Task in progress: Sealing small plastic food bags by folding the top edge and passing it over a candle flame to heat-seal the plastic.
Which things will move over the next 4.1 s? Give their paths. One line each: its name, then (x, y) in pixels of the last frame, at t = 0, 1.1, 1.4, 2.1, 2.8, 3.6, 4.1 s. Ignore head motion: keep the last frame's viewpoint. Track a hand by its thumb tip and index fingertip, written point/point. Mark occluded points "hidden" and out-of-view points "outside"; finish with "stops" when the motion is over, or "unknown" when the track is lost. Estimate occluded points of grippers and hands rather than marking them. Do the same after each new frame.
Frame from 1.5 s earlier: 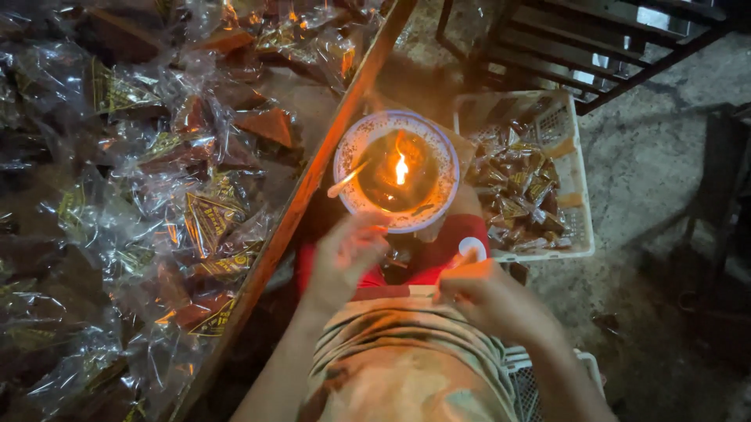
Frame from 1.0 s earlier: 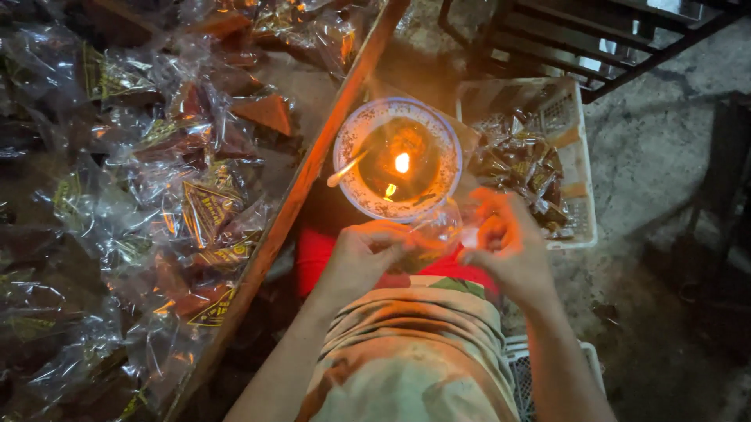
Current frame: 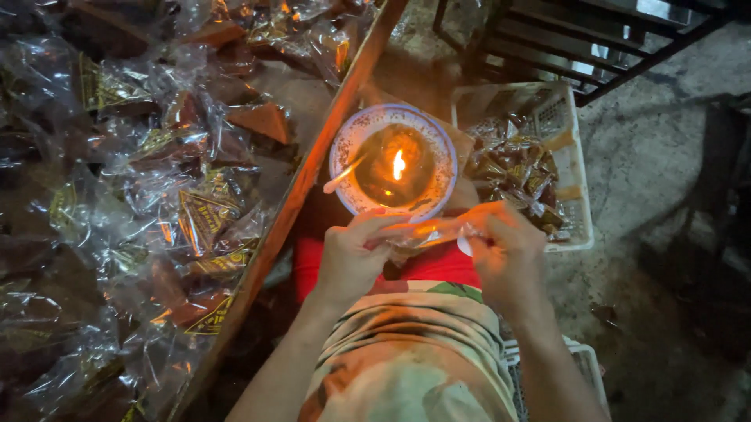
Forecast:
triangular snack in clear bag: (417, 238) (421, 235) (417, 222) (413, 222) (488, 233) hidden hidden
triangular snack in clear bag: hidden hidden hidden hidden hidden (246, 168) (420, 258)
left hand: (393, 242)/(414, 214) (419, 249)/(425, 220) (427, 237)/(414, 225) (417, 224)/(412, 238) (394, 205)/(378, 165) (227, 182)/(215, 167) (411, 252)/(410, 260)
right hand: (461, 226)/(457, 226) (447, 235)/(460, 252) (477, 227)/(499, 246) (414, 218)/(418, 211) (520, 208)/(495, 215) (458, 243)/(459, 218) (440, 247)/(429, 219)

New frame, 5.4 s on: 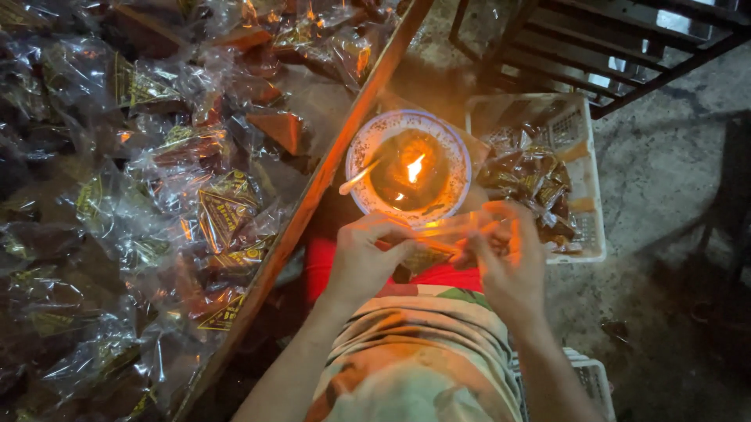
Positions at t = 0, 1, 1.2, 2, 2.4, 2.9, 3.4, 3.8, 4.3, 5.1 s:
triangular snack in clear bag: (432, 246) (435, 236) (418, 222) (426, 245) (499, 242) hidden hidden hidden hidden hidden
triangular snack in clear bag: (224, 215) (224, 215) (224, 215) (224, 215) (224, 215) (177, 203) (404, 257) (434, 247) (440, 268) (433, 252)
left hand: (422, 244)/(416, 237) (439, 248)/(425, 225) (432, 231)/(423, 227) (431, 269)/(423, 230) (408, 244)/(415, 201) (198, 196)/(144, 186) (373, 238)/(391, 229) (424, 243)/(415, 223) (406, 255)/(405, 259) (399, 242)/(409, 237)
right hand: (474, 231)/(488, 210) (449, 235)/(467, 248) (490, 226)/(508, 244) (444, 227)/(447, 246) (515, 221)/(500, 221) (515, 227)/(495, 225) (424, 253)/(435, 275) (470, 248)/(476, 194) (486, 251)/(478, 245) (461, 248)/(464, 237)

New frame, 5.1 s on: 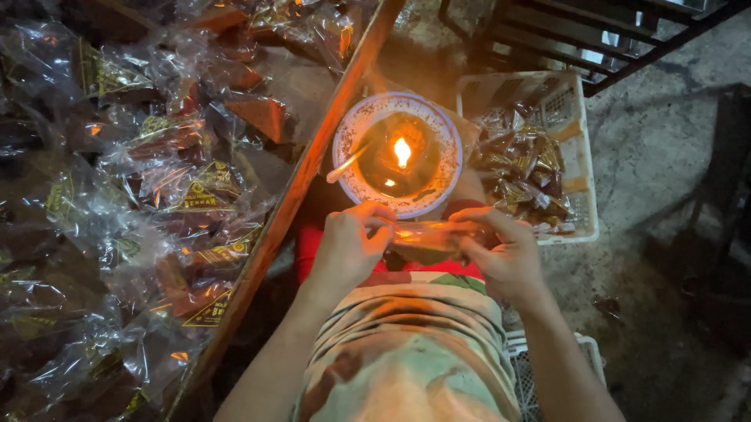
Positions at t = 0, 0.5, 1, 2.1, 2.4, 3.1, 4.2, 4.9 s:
triangular snack in clear bag: (422, 240) (404, 214) (398, 209) hidden hidden hidden hidden hidden
triangular snack in clear bag: (184, 103) (184, 103) (184, 103) (184, 103) (140, 86) (408, 293) (417, 241) (395, 210)
left hand: (388, 231)/(398, 226) (417, 215)/(412, 229) (411, 193)/(414, 203) (208, 104)/(180, 82) (140, 77)/(77, 69) (412, 271)/(426, 244) (392, 234)/(404, 224) (403, 193)/(398, 206)
right hand: (451, 235)/(454, 224) (501, 208)/(498, 205) (465, 217)/(465, 210) (525, 222)/(481, 203) (512, 217)/(481, 202) (446, 256)/(426, 271) (431, 235)/(434, 227) (479, 207)/(476, 191)

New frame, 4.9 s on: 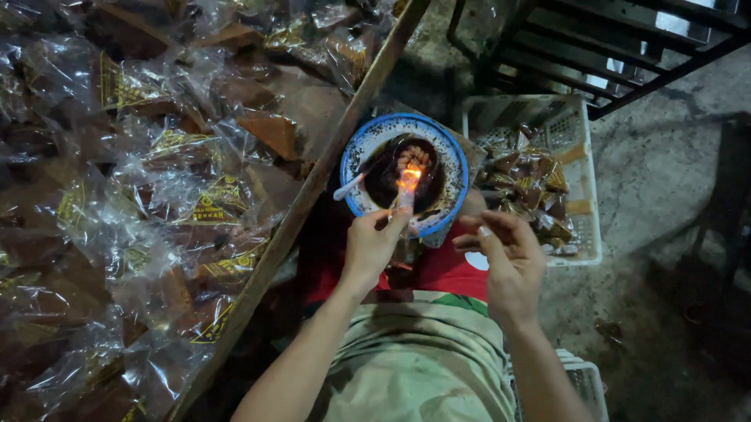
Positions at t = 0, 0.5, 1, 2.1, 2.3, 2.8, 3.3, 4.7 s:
triangular snack in clear bag: (402, 229) (419, 248) (459, 281) hidden hidden hidden hidden hidden
triangular snack in clear bag: (246, 90) (246, 90) (246, 90) (396, 264) (413, 273) (414, 271) (437, 253) (479, 261)
left hand: (411, 213)/(406, 224) (440, 266)/(429, 251) (445, 320)/(453, 225) (410, 261)/(383, 212) (397, 265)/(404, 272) (400, 251)/(397, 263) (427, 272)/(432, 247) (437, 258)/(417, 219)
right hand: (487, 231)/(485, 214) (436, 235)/(439, 247) (447, 261)/(449, 270) (421, 258)/(421, 255) (455, 255)/(454, 246) (432, 262)/(436, 265) (458, 250)/(452, 249) (501, 237)/(471, 251)

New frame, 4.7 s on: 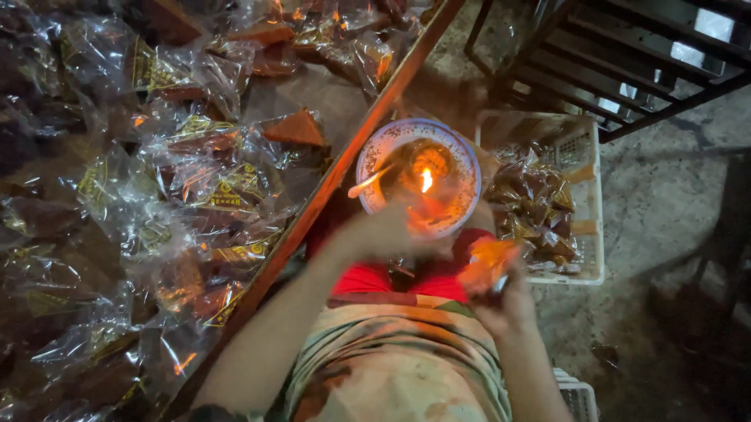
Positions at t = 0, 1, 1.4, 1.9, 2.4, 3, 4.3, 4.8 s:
triangular snack in clear bag: (372, 62) (412, 259) (431, 267) (433, 264) (448, 247) (423, 233) hidden hidden
triangular snack in clear bag: hidden (352, 59) (352, 59) (352, 59) (352, 59) (352, 59) (356, 64) (381, 136)
left hand: (452, 257)/(432, 219) (419, 241)/(410, 254) (418, 252)/(419, 267) (401, 251)/(417, 249) (447, 253)/(445, 256) (427, 226)/(426, 226) (338, 68)/(332, 59) (352, 117)/(382, 112)
right hand: (513, 244)/(482, 256) (410, 254)/(417, 265) (479, 272)/(480, 270) (469, 266)/(463, 271) (499, 239)/(492, 232) (446, 222)/(444, 216) (516, 257)/(491, 242) (490, 280)/(509, 242)

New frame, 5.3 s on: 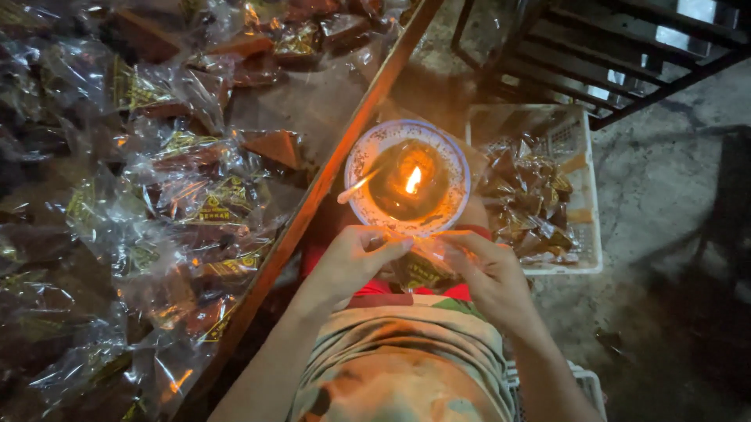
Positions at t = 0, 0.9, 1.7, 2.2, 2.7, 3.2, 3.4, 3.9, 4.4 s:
triangular snack in clear bag: (420, 260) (421, 254) (429, 252) (417, 229) (412, 237) (419, 257) (438, 275) hidden hidden
triangular snack in clear bag: (190, 151) (190, 151) (190, 151) (190, 151) (190, 151) (190, 151) (190, 151) (173, 154) (190, 136)
left hand: (411, 244)/(416, 251) (399, 244)/(407, 234) (395, 240)/(405, 234) (426, 232)/(423, 230) (421, 219)/(425, 229) (427, 282)/(422, 231) (426, 293)/(436, 253) (204, 163)/(188, 139) (179, 129)/(171, 140)
right hand: (442, 248)/(430, 239) (453, 241)/(450, 236) (460, 242)/(455, 234) (498, 225)/(490, 227) (444, 226)/(447, 219) (433, 262)/(439, 282) (437, 269)/(440, 263) (519, 243)/(490, 244) (493, 247)/(479, 245)

